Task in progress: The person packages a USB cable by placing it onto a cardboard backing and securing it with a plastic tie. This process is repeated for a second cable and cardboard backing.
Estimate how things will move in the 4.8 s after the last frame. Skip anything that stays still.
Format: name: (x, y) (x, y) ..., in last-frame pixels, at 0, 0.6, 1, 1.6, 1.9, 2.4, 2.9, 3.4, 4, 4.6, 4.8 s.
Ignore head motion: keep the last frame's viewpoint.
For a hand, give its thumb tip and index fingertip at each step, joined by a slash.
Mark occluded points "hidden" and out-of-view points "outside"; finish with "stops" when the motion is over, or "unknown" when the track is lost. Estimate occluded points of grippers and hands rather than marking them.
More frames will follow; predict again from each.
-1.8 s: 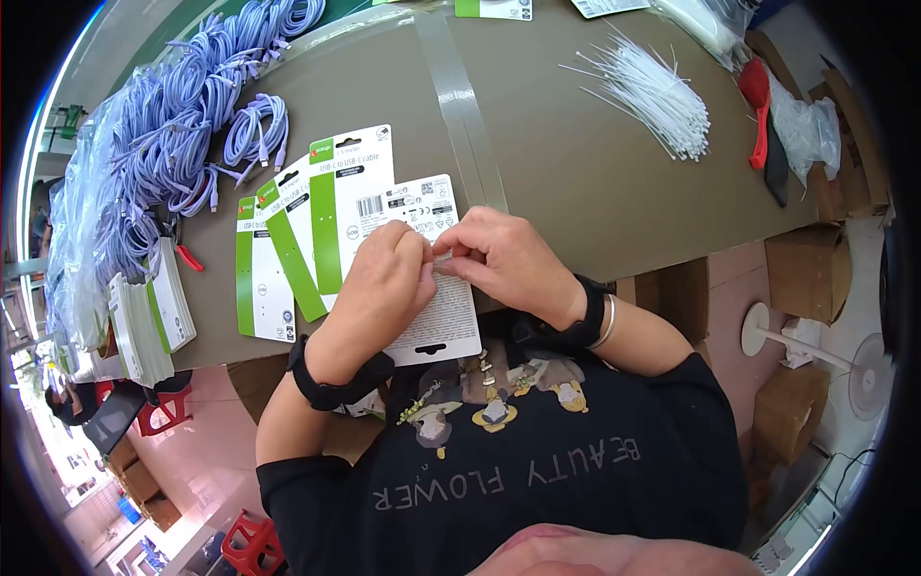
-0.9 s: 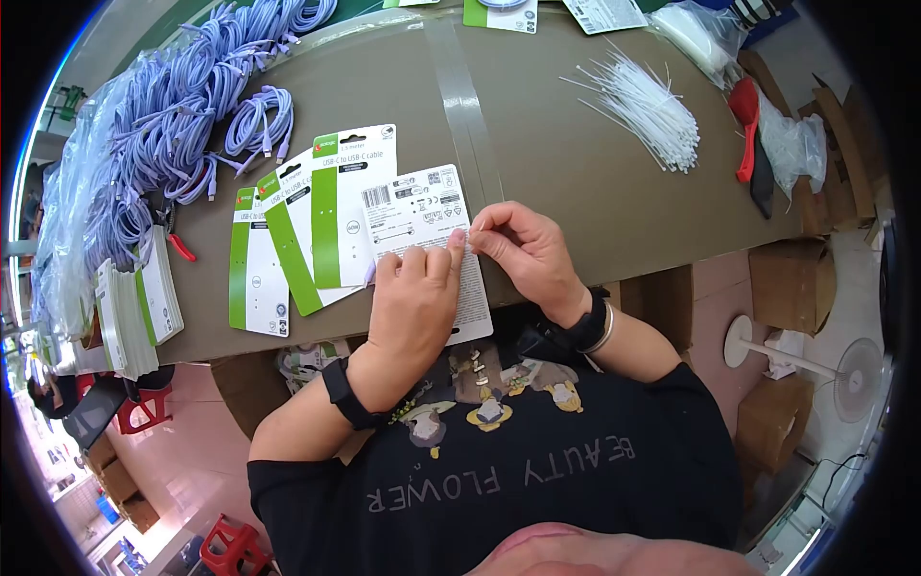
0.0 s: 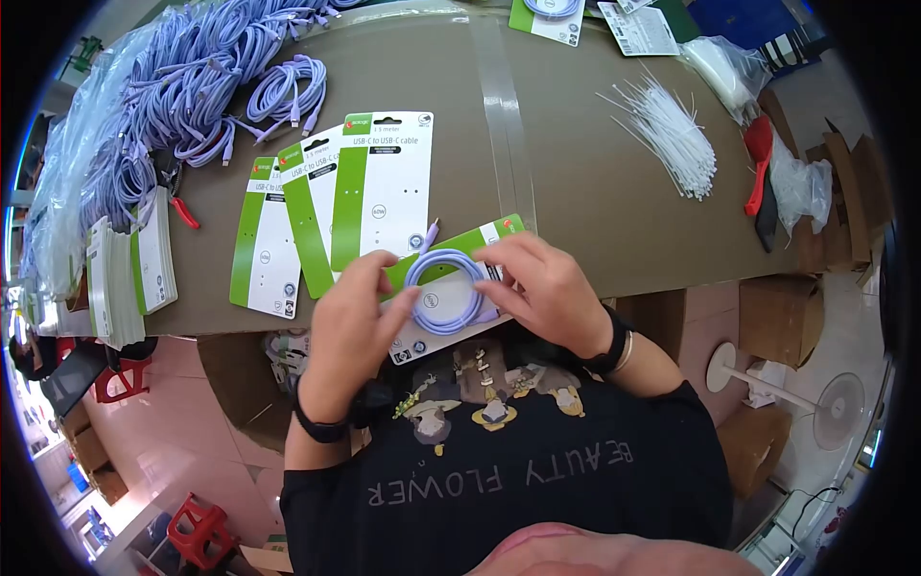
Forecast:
green and white cardboard backing card: (453, 291) (453, 297) (449, 296) (451, 290) (463, 296) (428, 266) (426, 264) (342, 243) (316, 266) (350, 255) (323, 256)
coiled purple USB cable: (445, 291) (449, 293) (447, 296) (445, 300) (455, 306) (409, 285) (409, 284) hidden hidden hidden hidden
white zip tie: hidden hidden hidden hidden hidden hidden hidden (416, 289) (392, 351) (421, 346) (385, 329)
white zip tie: hidden hidden hidden hidden hidden hidden (689, 104) (565, 125) (420, 255) (416, 258) hidden
left hand: (399, 291)/(387, 262) (419, 287)/(428, 254) (416, 295)/(423, 258) (416, 289)/(421, 255) (429, 296)/(416, 273) (383, 272)/(385, 254) (382, 273)/(388, 257) (313, 239)/(382, 219) (282, 269)/(381, 235) (310, 260)/(393, 241) (290, 266)/(371, 238)
right hand: (484, 303)/(477, 277) (462, 248)/(449, 232) (464, 249)/(460, 235) (460, 278)/(452, 258) (470, 281)/(472, 261) (704, 130)/(700, 116) (704, 121)/(700, 118) (598, 171)/(587, 158) (483, 257)/(479, 248) (473, 234)/(472, 221) (569, 71)/(560, 54)

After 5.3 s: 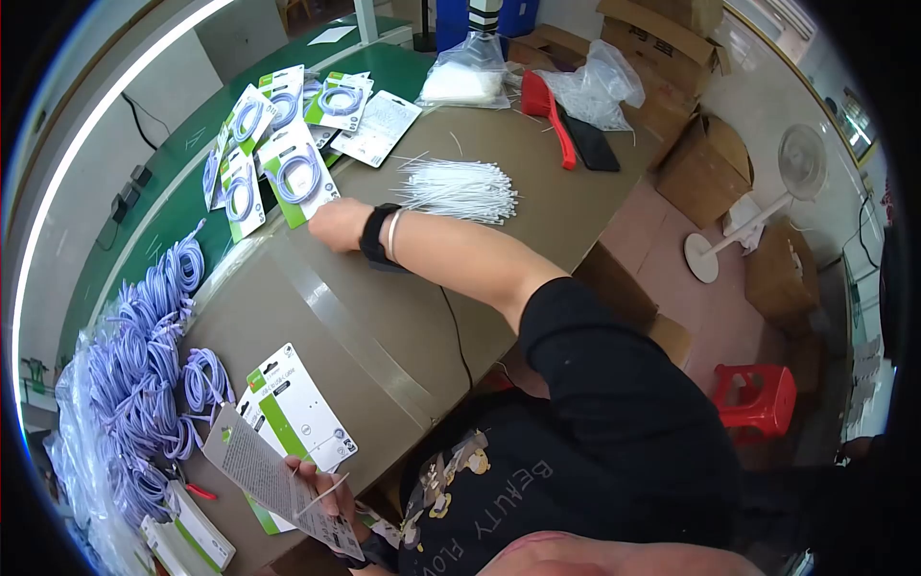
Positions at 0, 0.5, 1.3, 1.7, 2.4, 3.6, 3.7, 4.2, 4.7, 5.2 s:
green and white cardboard backing card: (276, 480) (288, 486) (319, 409) (323, 408) (331, 410) (315, 429) (313, 429) (340, 430) (344, 422) (348, 427)
coiled purple USB cable: hidden hidden (328, 430) (323, 419) (335, 423) hidden hidden (351, 442) (344, 444) (342, 448)
white zip tie: hidden hidden (343, 445) (329, 435) (346, 434) (288, 415) (288, 421) hidden hidden hidden
left hand: (272, 494)/(290, 460) (287, 463)/(292, 439) (331, 451)/(304, 430) (325, 443)/(306, 421) (338, 446)/(312, 419) (349, 461)/(336, 434) (349, 464)/(336, 436) (337, 454)/(314, 430) stops
right hand: (329, 235)/(324, 232) (557, 63)/(569, 45) (357, 449)/(350, 450) (342, 421)/(344, 426) (352, 436)/(360, 432) (327, 429)/(326, 422) (316, 426)/(311, 419) (335, 404)/(327, 382) (356, 429)/(354, 415) (343, 429)/(342, 423)

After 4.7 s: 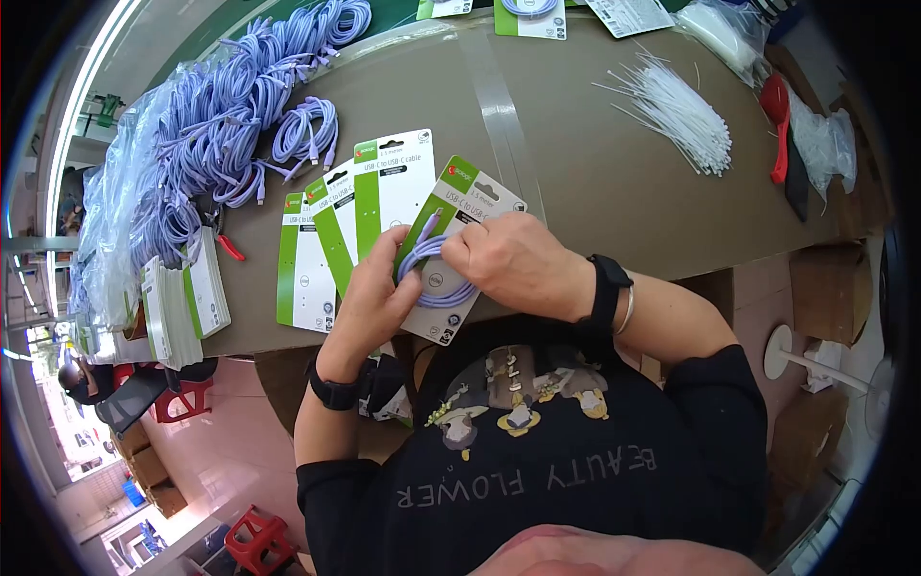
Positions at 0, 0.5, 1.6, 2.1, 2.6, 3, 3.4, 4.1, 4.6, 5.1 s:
green and white cardboard backing card: (453, 248) (451, 255) (422, 242) (421, 248) (419, 250) (470, 271) (510, 279) (451, 244) (327, 262) (354, 227)
coiled purple USB cable: (439, 271) (432, 274) (422, 265) (421, 273) (422, 279) (460, 304) (492, 317) (440, 271) (391, 252) (340, 233)
white zip tie: hidden hidden hidden hidden hidden (501, 310) (533, 330) (479, 272) (305, 276) (350, 239)
white zip tie: hidden hidden hidden hidden hidden hidden (451, 298) (405, 265) (377, 245) (397, 242)
left hand: (419, 274)/(409, 233) (421, 273)/(404, 236) (401, 270)/(382, 237) (404, 286)/(377, 248) (403, 294)/(369, 255) (411, 309)/(411, 253) (442, 312)/(459, 265) (411, 275)/(399, 232) (332, 261)/(391, 231) (341, 260)/(363, 235)
right hand: (463, 263)/(474, 246) (449, 255)/(454, 247) (439, 310)/(430, 282) (431, 311)/(420, 293) (444, 308)/(423, 299) (518, 214)/(511, 181) (523, 232)/(475, 240) (681, 132)/(685, 119) (688, 112)/(690, 107) (635, 103)/(619, 95)

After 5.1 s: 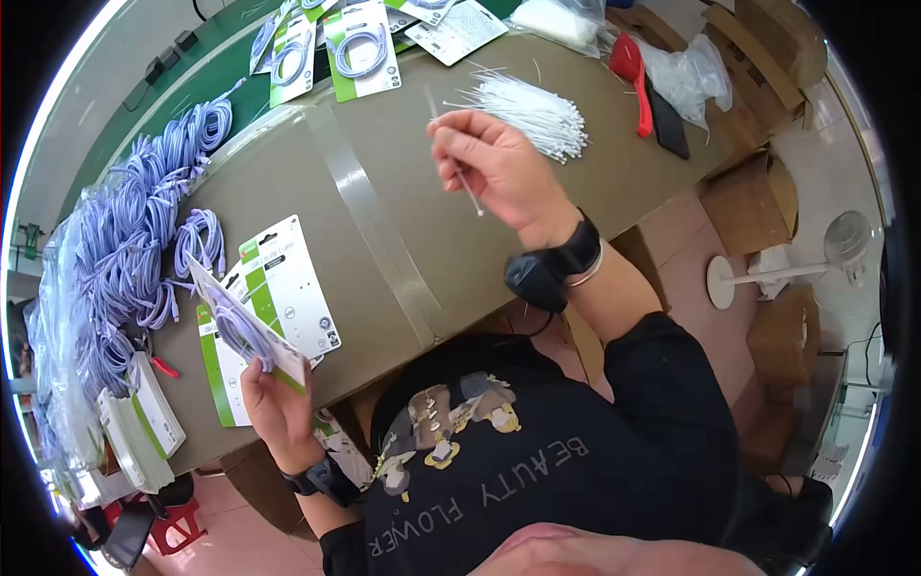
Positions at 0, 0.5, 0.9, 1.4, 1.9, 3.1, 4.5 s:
green and white cardboard backing card: (252, 324) (250, 329) (259, 328) (235, 313) (215, 305) (354, 367) (376, 372)
white zip tie: (249, 336) (277, 295) (289, 301) (255, 295) hidden (272, 418) (287, 430)
white zip tie: (287, 328) (301, 321) (305, 328) (226, 361) hidden hidden hidden
white zip tie: (455, 158) (297, 378) (293, 382) (305, 330) (322, 362) (250, 313) hidden
left hand: (249, 355)/(261, 329) (248, 362)/(277, 341) (257, 364)/(286, 341) (247, 364)/(237, 329) (273, 362)/(234, 342) (304, 381)/(287, 375) (320, 379)/(302, 376)
right hand: (447, 131)/(433, 129) (333, 362)/(330, 355) (327, 368)/(318, 364) (329, 329)/(309, 329) (325, 372)/(319, 362) (303, 365)/(294, 330) (316, 362)/(313, 334)

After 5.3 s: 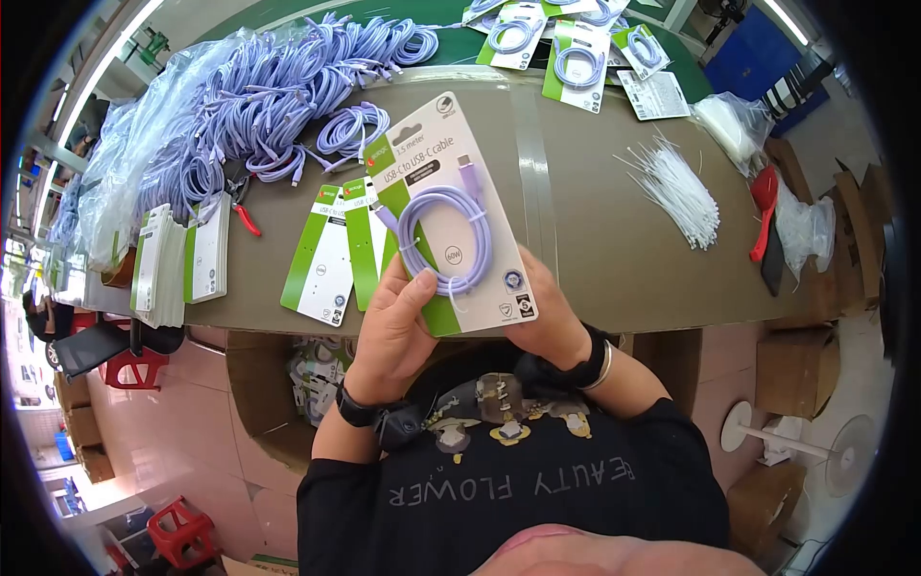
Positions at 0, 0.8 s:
right hand: (483, 278)/(473, 245) (482, 293)/(476, 269)

